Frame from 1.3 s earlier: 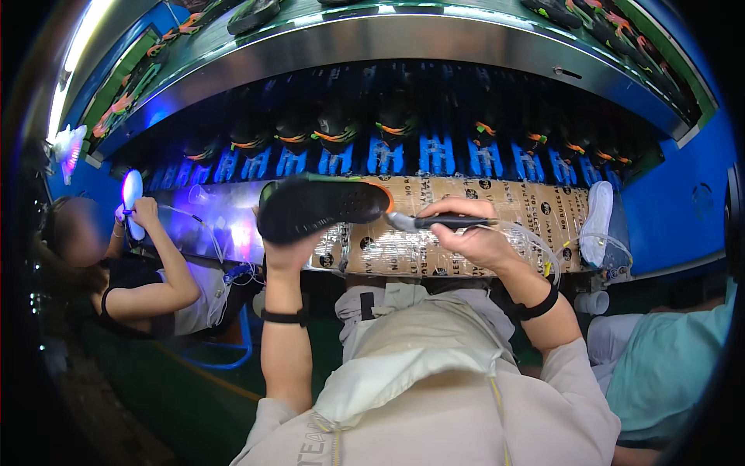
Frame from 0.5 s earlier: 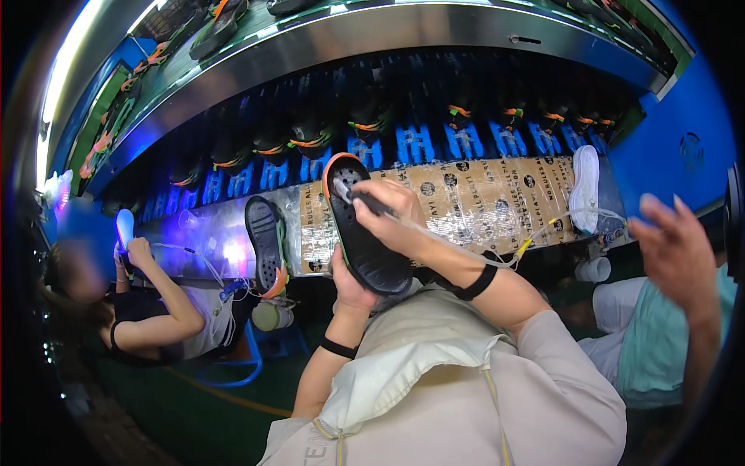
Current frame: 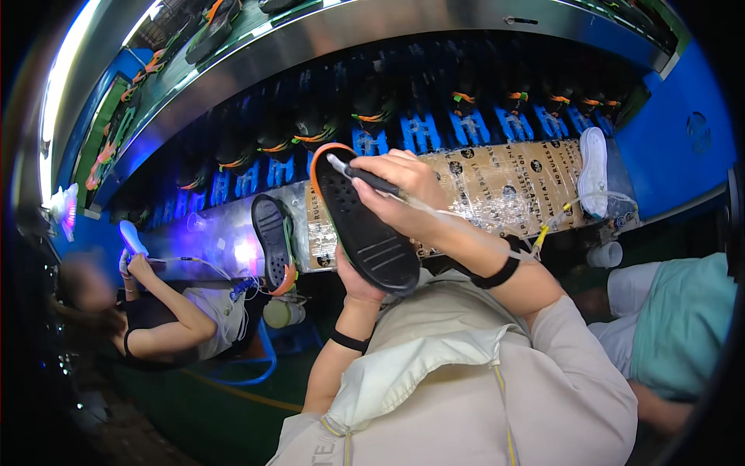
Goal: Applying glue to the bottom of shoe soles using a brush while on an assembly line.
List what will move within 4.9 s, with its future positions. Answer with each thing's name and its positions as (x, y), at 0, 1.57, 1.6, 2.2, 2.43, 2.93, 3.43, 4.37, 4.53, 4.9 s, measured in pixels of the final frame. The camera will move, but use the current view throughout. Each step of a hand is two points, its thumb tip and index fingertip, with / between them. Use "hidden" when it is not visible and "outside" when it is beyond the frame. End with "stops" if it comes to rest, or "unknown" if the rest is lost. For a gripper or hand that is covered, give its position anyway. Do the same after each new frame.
glue brush with feed tube: (372, 179) (353, 268) (364, 282) (373, 287) (384, 276) (393, 263) (378, 266) (417, 197) (421, 209) (398, 197)
black sole with orange and green trim: (361, 221) (282, 204) (282, 208) (277, 180) (315, 170) (371, 175) (310, 162) (363, 193) (358, 195) (365, 200)
left hand: (337, 240)/(364, 212) (271, 237)/(312, 193) (269, 237)/(310, 193) (238, 224)/(308, 175) (253, 203)/(323, 168) (312, 179)/(341, 177) (271, 191)/(331, 167) (318, 186)/(345, 183) (316, 192)/(344, 185) (325, 205)/(364, 194)
right hand: (358, 186)/(355, 169) (360, 285)/(334, 280) (363, 292)/(337, 290) (374, 296)/(346, 289) (380, 285)/(355, 280) (391, 265)/(362, 261) (371, 286)/(352, 272) (419, 218)/(393, 212) (417, 212)/(398, 200) (390, 205)/(378, 190)

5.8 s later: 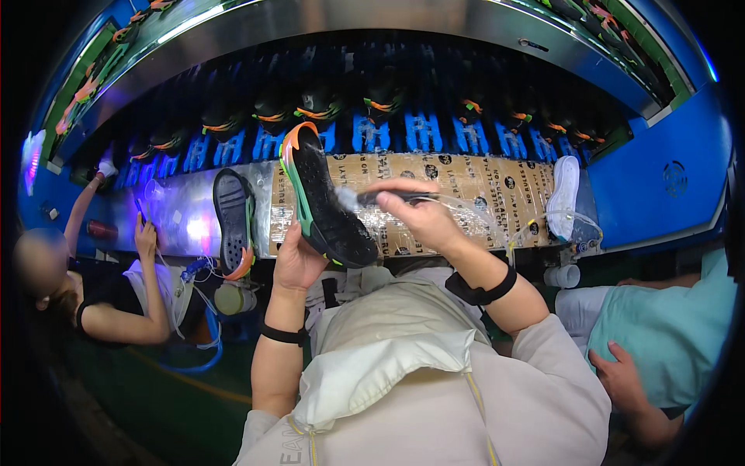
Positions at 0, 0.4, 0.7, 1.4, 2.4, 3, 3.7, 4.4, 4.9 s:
glue brush with feed tube: (390, 198) (395, 213) (399, 204) (412, 194) (410, 201) (411, 205) (399, 204) (399, 184) (352, 179)
black sole with orange and green trim: (324, 200) (309, 196) (299, 196) (210, 113) (171, 13) (187, 6) stops
black sole with orange and green trim: hidden hidden hidden hidden hidden (115, 58) (80, 93) (313, 216) (338, 224)
left hand: (296, 218)/(319, 193) (296, 223)/(299, 188) (278, 220)/(292, 192) (153, 140)/(229, 98) (151, 41)/(137, 46) (101, 79)/(99, 71) (84, 118)/(73, 119) (314, 220)/(324, 203) (289, 213)/(331, 191)
right hand: (376, 207)/(364, 200) (380, 215)/(374, 207) (386, 210)/(381, 199) (408, 200)/(408, 182) (405, 207)/(406, 188) (407, 210)/(408, 192) (390, 205)/(390, 187) (394, 187)/(387, 180) (332, 183)/(327, 176)

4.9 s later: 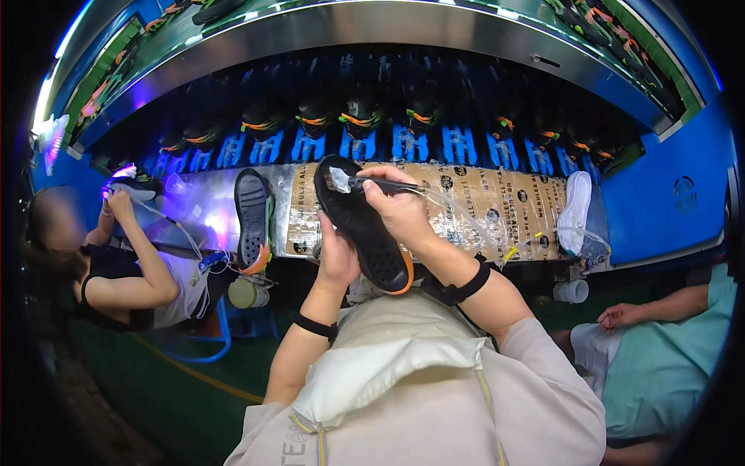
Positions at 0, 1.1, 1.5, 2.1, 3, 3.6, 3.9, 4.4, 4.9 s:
glue brush with feed tube: (382, 185) (366, 229) (362, 225) (361, 226) (370, 231) (360, 215) (348, 230) (353, 241) (382, 212)
black sole with orange and green trim: (363, 226) (346, 225) (309, 206) (271, 163) (370, 163) (302, 143) (281, 161) (351, 176) (268, 181)
left hand: (318, 211)/(360, 194) (299, 214)/(339, 194) (267, 198)/(317, 172) (213, 168)/(298, 134) (378, 113)/(379, 157) (244, 122)/(317, 110) (223, 156)/(314, 133) (330, 132)/(358, 149) (213, 188)/(253, 158)
right hand: (363, 188)/(358, 180) (365, 240)/(349, 227) (356, 235)/(347, 218) (356, 247)/(340, 226) (366, 241)/(342, 230) (350, 231)/(337, 208) (343, 252)/(324, 231) (346, 258)/(332, 243) (372, 221)/(363, 210)

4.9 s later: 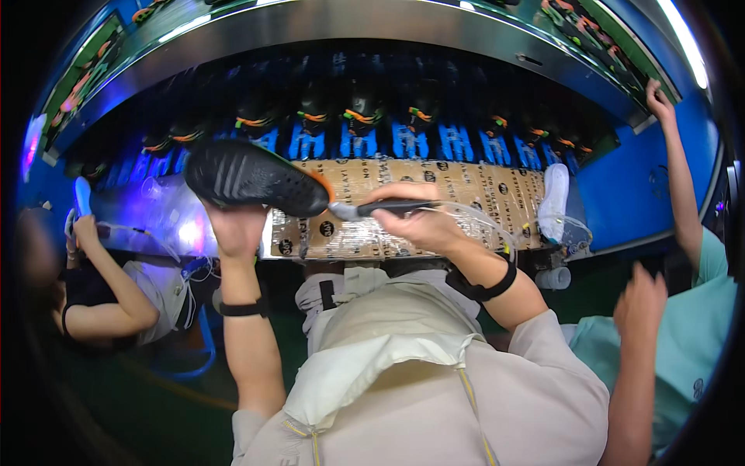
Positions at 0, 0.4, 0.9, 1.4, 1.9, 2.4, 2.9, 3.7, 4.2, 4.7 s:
glue brush with feed tube: (387, 207) (388, 211) (346, 191) (348, 278) (322, 211) (325, 194) (323, 238) (359, 273) (377, 275) (384, 266)
black sole with orange and green trim: (258, 179) (304, 241) (314, 246) (325, 245) (311, 224) (301, 215) (272, 201) (246, 167) (315, 159) (336, 170)
left hand: (200, 188)/(242, 154) (271, 294)/(319, 263) (285, 267)/(335, 264) (300, 264)/(330, 249) (293, 249)/(327, 220) (277, 242)/(313, 211) (254, 243)/(296, 208) (212, 222)/(295, 181) (243, 179)/(297, 162) (289, 163)/(328, 162)
right hand: (376, 217)/(366, 206) (377, 214)/(372, 208) (331, 193)/(333, 193) (347, 290)/(345, 284) (308, 212)/(302, 193) (315, 207)/(305, 189) (318, 254)/(299, 239) (364, 297)/(336, 287) (373, 288)/(347, 282) (379, 276)/(358, 269)

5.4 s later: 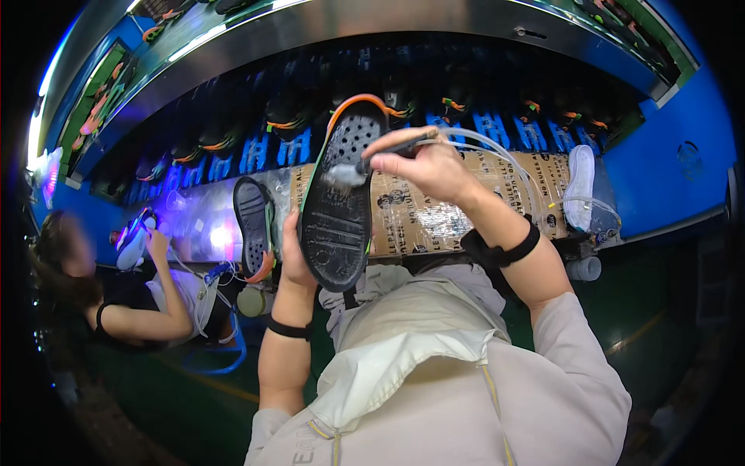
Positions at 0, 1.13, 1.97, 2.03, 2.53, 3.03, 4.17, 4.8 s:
glue brush with feed tube: (384, 156) (397, 196) (430, 191) (429, 193) (427, 196) (427, 195) (426, 197) (429, 201)
black sole with orange and green trim: (342, 195) (317, 193) (281, 176) (244, 124) (181, 26) stops
black sole with orange and green trim: (255, 228) (255, 228) (255, 228) (255, 228) (255, 228) (248, 224) (137, 69) (141, 61)
left hand: (293, 204)/(349, 193) (302, 224)/(319, 197) (211, 187)/(272, 157) (177, 150)/(242, 113) (230, 171)/(233, 161) (269, 261)/(249, 257) (131, 87)/(124, 88) (102, 133)/(99, 117)
right hand: (373, 164)/(368, 159) (383, 204)/(377, 194) (428, 198)/(427, 180) (428, 199)/(427, 180) (425, 201)/(424, 182) (426, 201)/(425, 182) (425, 203)/(424, 185) (427, 208)/(427, 191)

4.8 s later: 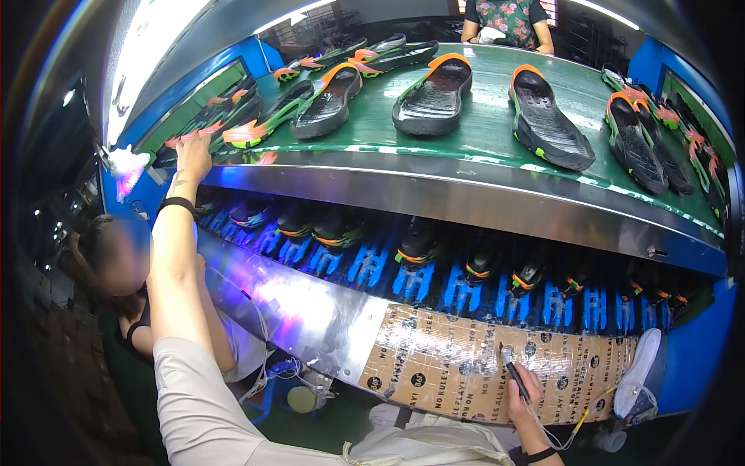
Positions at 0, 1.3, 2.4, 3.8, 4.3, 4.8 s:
black sole with orange and green trim: (270, 116) (270, 116) (251, 207) (438, 348) (444, 354) (444, 354)
black sole with orange and green trim: (219, 125) (361, 344) (361, 344) (361, 344) (351, 331) (335, 343)
left hand: (207, 155)/(208, 136) (252, 150)/(243, 155) (206, 241)/(201, 223) (396, 369)/(386, 353) (354, 338)/(330, 311) (426, 353)/(406, 347)
right hand: (511, 382)/(518, 366) (505, 374)/(513, 359) (505, 374)/(511, 359) (517, 370)/(527, 352) (513, 370)/(522, 352) (511, 371)/(520, 354)

